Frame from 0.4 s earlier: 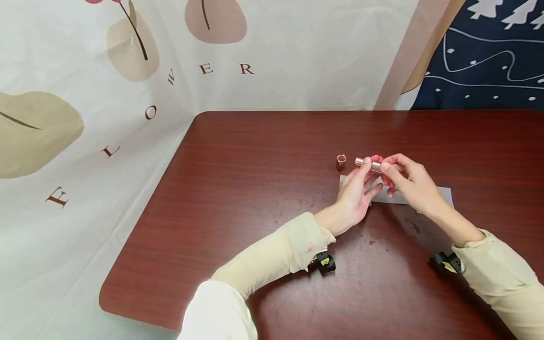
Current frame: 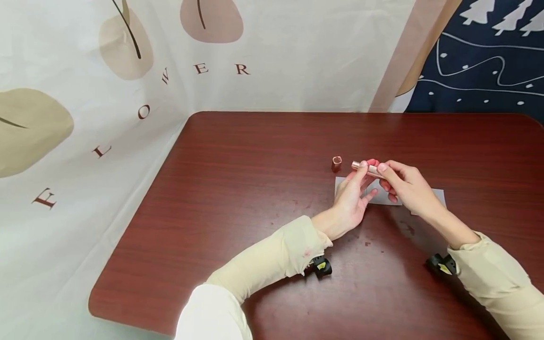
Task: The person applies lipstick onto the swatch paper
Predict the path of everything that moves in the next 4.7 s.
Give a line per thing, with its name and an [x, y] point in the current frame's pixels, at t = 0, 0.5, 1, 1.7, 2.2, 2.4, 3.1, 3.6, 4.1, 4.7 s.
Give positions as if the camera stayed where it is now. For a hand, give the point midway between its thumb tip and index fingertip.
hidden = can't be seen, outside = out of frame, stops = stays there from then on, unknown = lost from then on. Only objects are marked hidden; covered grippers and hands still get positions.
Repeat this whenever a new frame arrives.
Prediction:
rose-gold lipstick tube: [369, 169] [367, 171] [364, 172] [370, 171] [367, 173] [366, 173] [361, 175] [366, 179] stops
left hand: [363, 160] [360, 162] [362, 164] [331, 188] [335, 191] stops
right hand: [370, 173] [363, 176] [366, 177] [363, 171] [357, 174] [357, 175] [352, 178] [354, 180] [356, 181] [358, 183]

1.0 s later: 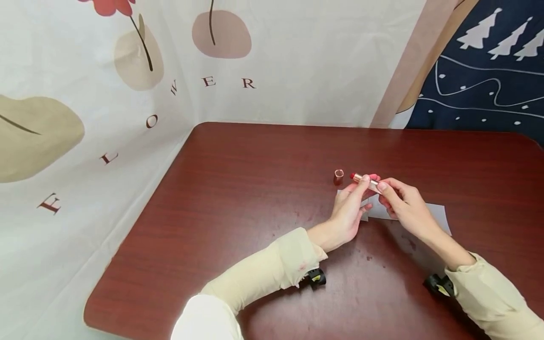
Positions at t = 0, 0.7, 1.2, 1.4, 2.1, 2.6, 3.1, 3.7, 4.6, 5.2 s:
rose-gold lipstick tube: [368, 183] [374, 183] [370, 185] [370, 185] [365, 187] [369, 190] [370, 191] [369, 192] [370, 195] [371, 197]
left hand: [366, 176] [335, 199] [338, 203] stops
right hand: [370, 189] [366, 183] [361, 186] [360, 186] [356, 189] [358, 191] [360, 193] [361, 194] [361, 198] [360, 200]

